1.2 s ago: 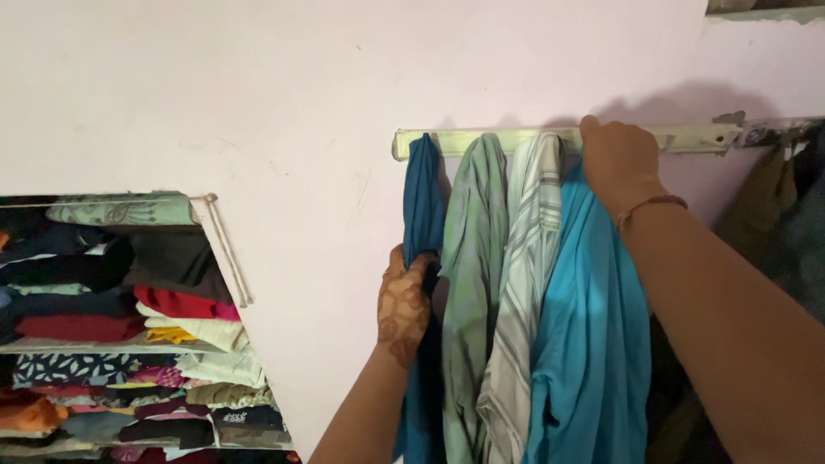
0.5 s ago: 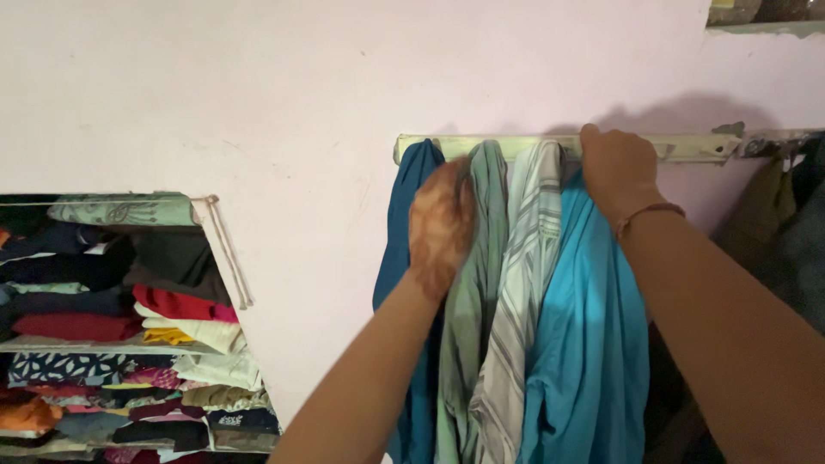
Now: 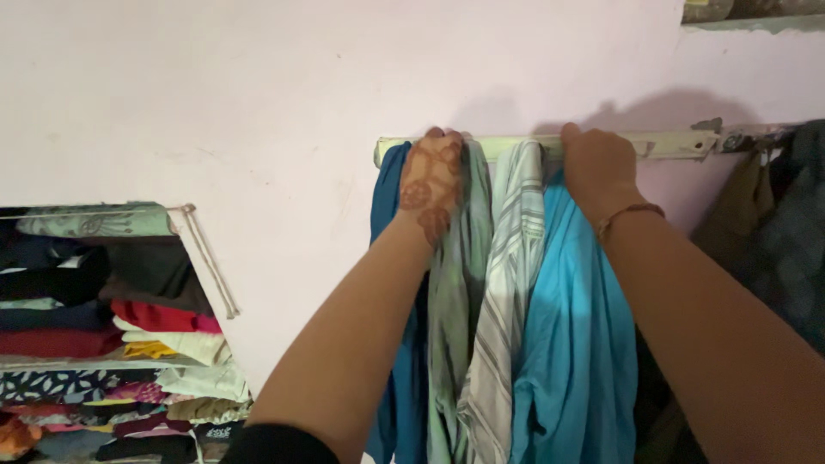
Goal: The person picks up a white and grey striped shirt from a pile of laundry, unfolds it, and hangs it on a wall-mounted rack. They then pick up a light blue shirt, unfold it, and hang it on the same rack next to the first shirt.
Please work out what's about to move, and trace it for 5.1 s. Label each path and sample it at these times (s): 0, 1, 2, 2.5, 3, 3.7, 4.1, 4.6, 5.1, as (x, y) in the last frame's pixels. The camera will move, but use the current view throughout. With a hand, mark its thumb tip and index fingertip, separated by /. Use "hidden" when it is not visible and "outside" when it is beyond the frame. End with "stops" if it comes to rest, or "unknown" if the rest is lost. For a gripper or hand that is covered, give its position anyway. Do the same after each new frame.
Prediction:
dark teal garment: (398, 299) (398, 299) (398, 299) (398, 299) (395, 308) (379, 266) (383, 263) (392, 295) (396, 298)
light blue shirt: (574, 322) (575, 323) (573, 325) (576, 318) (577, 305) (569, 283) (569, 279) (566, 301) (567, 305)
left hand: (453, 153)/(461, 153) (486, 166)/(487, 156) (479, 210)/(485, 180) (474, 239)/(479, 217) (419, 170)/(417, 159) (402, 131)/(395, 139) (402, 128)/(394, 138) (401, 134)/(393, 137) (407, 138)/(395, 142)
right hand: (576, 146)/(575, 144) (580, 152)/(577, 149) (579, 151)/(577, 149) (577, 165)/(582, 148) (582, 145)/(590, 141) (572, 147)/(591, 153) (573, 142)/(593, 152) (574, 145)/(588, 146) (576, 147)/(587, 145)

